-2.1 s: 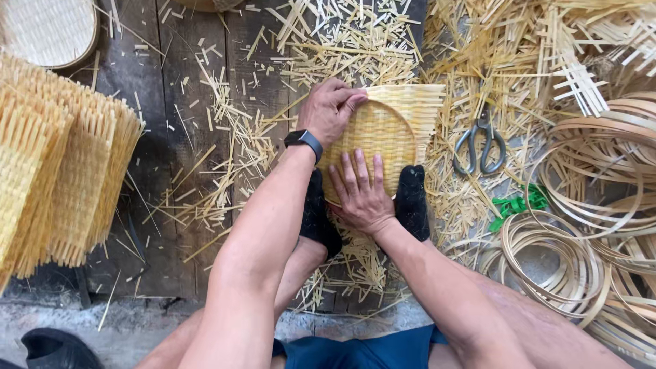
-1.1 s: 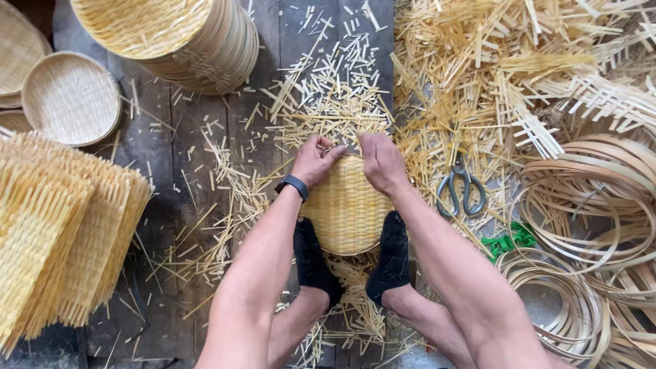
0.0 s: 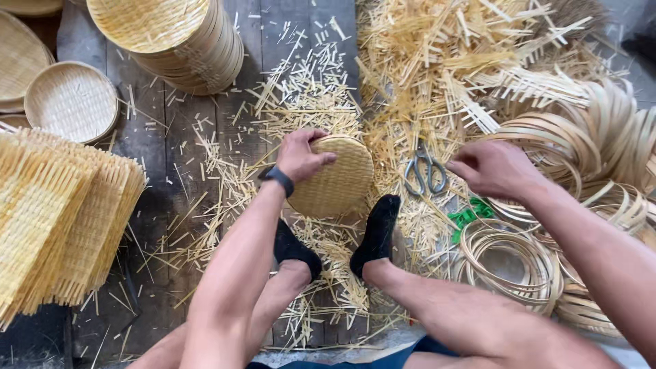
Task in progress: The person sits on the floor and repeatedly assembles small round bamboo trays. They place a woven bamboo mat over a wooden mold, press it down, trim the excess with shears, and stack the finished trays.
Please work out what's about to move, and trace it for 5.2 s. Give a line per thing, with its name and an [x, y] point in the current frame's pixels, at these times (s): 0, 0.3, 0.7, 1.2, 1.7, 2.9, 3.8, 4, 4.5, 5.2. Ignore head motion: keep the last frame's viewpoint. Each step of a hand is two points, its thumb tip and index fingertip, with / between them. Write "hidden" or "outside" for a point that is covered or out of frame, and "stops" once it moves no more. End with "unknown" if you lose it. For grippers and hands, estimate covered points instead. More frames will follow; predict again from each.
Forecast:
metal shears: [422, 166] [421, 169] [425, 166] [390, 179] [381, 169] [383, 165] [375, 159] [380, 159] [370, 162] [375, 163]
round wooden mold: hidden [328, 183] [325, 164] [330, 172] [336, 181] [333, 185] [329, 179] [330, 179] [330, 188] [326, 182]
round woven bamboo tray: [330, 176] [331, 190] [326, 168] [329, 175] [334, 182] [330, 186] [326, 180] stops
left hand: [332, 159]/[324, 140] [305, 220]/[318, 206] [351, 174]/[289, 156] [346, 193]/[315, 148] [339, 208]/[330, 157] [325, 211]/[338, 159] [339, 206]/[310, 156] [337, 209]/[316, 155] [323, 216]/[329, 161] [331, 211]/[332, 160]
right hand: [447, 167]/[454, 163] [422, 187]/[435, 175] [417, 196]/[420, 193] [391, 195]/[410, 181] [393, 174]/[408, 168] [396, 166]/[404, 163] [393, 162]/[402, 159] [389, 165]/[402, 156] [389, 163]/[400, 155] [389, 168]/[397, 160]

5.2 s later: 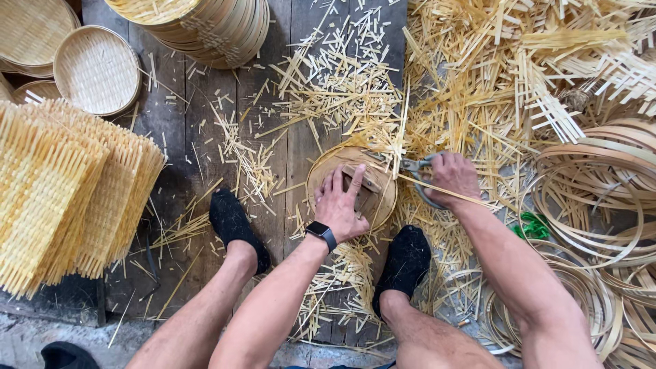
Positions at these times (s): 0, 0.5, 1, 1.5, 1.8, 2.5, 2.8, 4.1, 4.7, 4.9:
metal shears: [412, 169] [406, 163] [410, 169] [469, 163] [471, 158] stops
round wooden mold: [355, 189] [357, 194] [353, 193] [349, 199] [361, 209] [357, 204] [356, 203] [372, 198] [467, 192] [463, 199]
round woven bamboo tray: [352, 191] [354, 195] [352, 194] [349, 196] [362, 203] [356, 203] [355, 203] [365, 178] [328, 173] [327, 166]
left hand: [357, 220]/[363, 165] [343, 229]/[377, 184] [369, 219]/[375, 176] [353, 158]/[344, 148] [378, 162]/[371, 158] [321, 189]/[313, 185] [318, 186]/[310, 183] [342, 182]/[342, 174] [357, 182]/[339, 161] [355, 203]/[358, 186]
right hand: [427, 175]/[437, 168] [429, 174]/[437, 165] [429, 177]/[440, 172] [448, 190]/[452, 185] [401, 195]/[402, 198] [406, 200]/[405, 201] [399, 204]/[398, 206] [382, 197]/[364, 189] [450, 200]/[497, 179] [447, 204]/[492, 183]

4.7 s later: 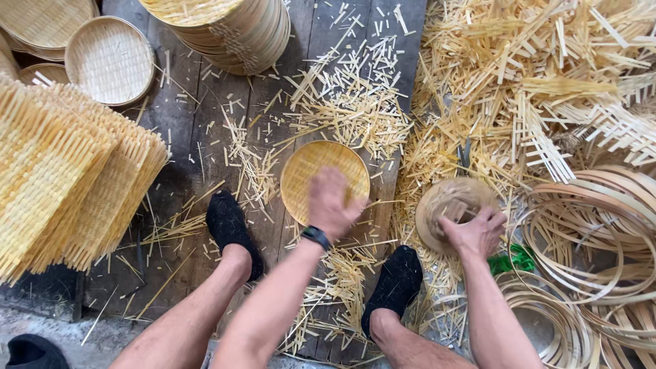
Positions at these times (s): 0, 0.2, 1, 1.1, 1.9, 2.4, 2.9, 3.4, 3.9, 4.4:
round wooden mold: [457, 214] [453, 221] [450, 225] [451, 227] [354, 200] [350, 196] [350, 196] [350, 196] hidden hidden
round woven bamboo tray: [325, 182] [325, 175] outside outside outside stops
woven bamboo mat: hidden hidden outside outside outside outside [12, 170] outside [363, 191] [359, 181]
left hand: [353, 194]/[337, 172] [348, 214]/[353, 198] [200, 29]/[215, 28] [200, 29]/[216, 31] [178, 167]/[166, 140] [13, 181]/[11, 194] [125, 226]/[49, 172] [183, 271]/[195, 215] [341, 250]/[361, 232] [313, 187]/[307, 179]
right hand: [440, 221]/[486, 206] [436, 225]/[481, 209] [436, 229]/[479, 212] [438, 231]/[479, 212] [401, 219]/[395, 220] [417, 229]/[410, 229] [409, 229]/[403, 229] [413, 231]/[406, 231] [426, 204]/[409, 199] [396, 198]/[405, 192]

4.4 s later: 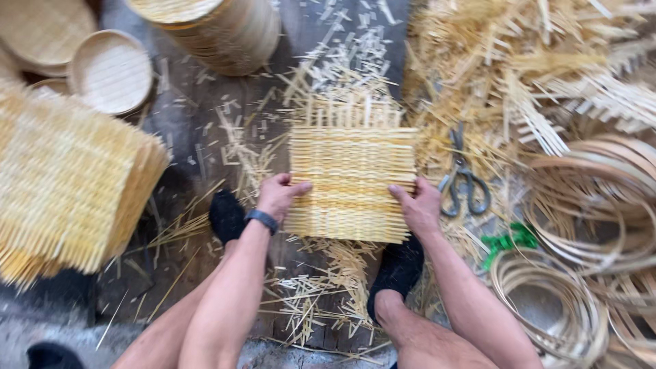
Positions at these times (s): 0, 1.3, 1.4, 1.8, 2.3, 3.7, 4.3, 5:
woven bamboo mat: [352, 176] [356, 183] [356, 183] [356, 183] [356, 183] [356, 183] [356, 183] [364, 165]
bamboo rim hoop: hidden outside outside [510, 251] [390, 207] [358, 180] [359, 182] [367, 173]
left hand: [309, 187]/[302, 179] [387, 229]/[385, 210] [383, 226]/[381, 209] [392, 206]/[406, 193] [314, 168]/[326, 186] [315, 178]/[309, 177] [316, 179]/[310, 176] [359, 134]/[360, 125]
right hand: [389, 189]/[398, 183] outside outside outside/[647, 293] [461, 144]/[450, 167] [402, 183]/[406, 177] [404, 183]/[411, 176] [343, 209]/[336, 180]

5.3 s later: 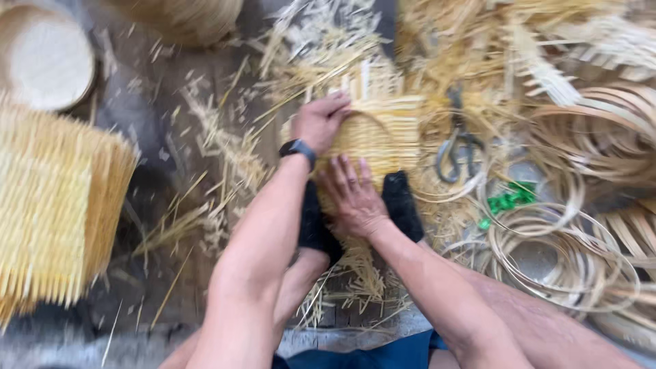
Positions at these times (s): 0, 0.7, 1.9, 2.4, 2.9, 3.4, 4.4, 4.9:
metal shears: [458, 141] [458, 141] [458, 141] [458, 141] [458, 141] [458, 141] [458, 176] [423, 170]
woven bamboo mat: [357, 144] [365, 170] [352, 160] [353, 164] [360, 166] [351, 191] [347, 183] [356, 186]
bamboo rim hoop: [354, 154] [360, 169] [351, 161] [352, 163] [356, 162] [350, 188] [346, 183] [355, 185]
thin bamboo ring: [446, 157] [446, 157] [446, 157] [446, 157] [446, 157] [556, 266] hidden hidden
left hand: [346, 110]/[346, 97] [364, 104]/[356, 112] [299, 141]/[301, 147] [306, 138]/[298, 135] [357, 163]/[350, 134] [344, 224]/[343, 207] [364, 205]/[335, 150] [382, 205]/[351, 155]
right hand: [327, 208]/[321, 168] [391, 115]/[384, 120] [303, 122]/[325, 119] [360, 102]/[371, 94] [437, 202]/[434, 198] [529, 277]/[547, 261] [441, 204]/[449, 200] [437, 176]/[448, 168]

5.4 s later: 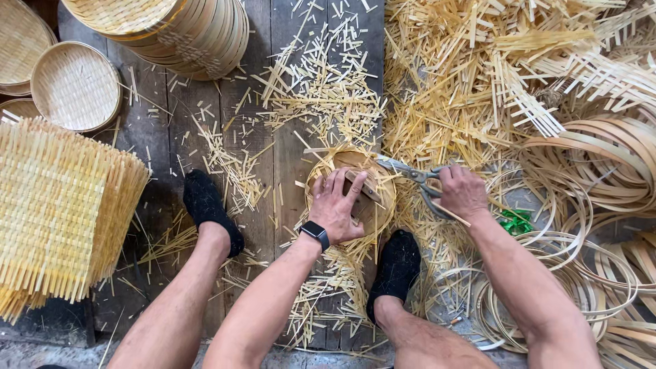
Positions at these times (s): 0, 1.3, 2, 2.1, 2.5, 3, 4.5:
metal shears: [422, 180] [404, 174] [410, 175] [413, 180] [414, 181] [416, 183] [405, 180]
left hand: [357, 228]/[363, 173] [355, 228]/[380, 194] [379, 211]/[347, 166] [377, 213]/[349, 166] [377, 215]/[350, 166] [363, 222]/[357, 171] [370, 230]/[369, 185]
right hand: [422, 187]/[445, 181] [429, 177]/[440, 168] [421, 183]/[432, 176] [425, 188]/[432, 185] [421, 195]/[439, 181] [423, 192]/[439, 180] [420, 185]/[434, 174]

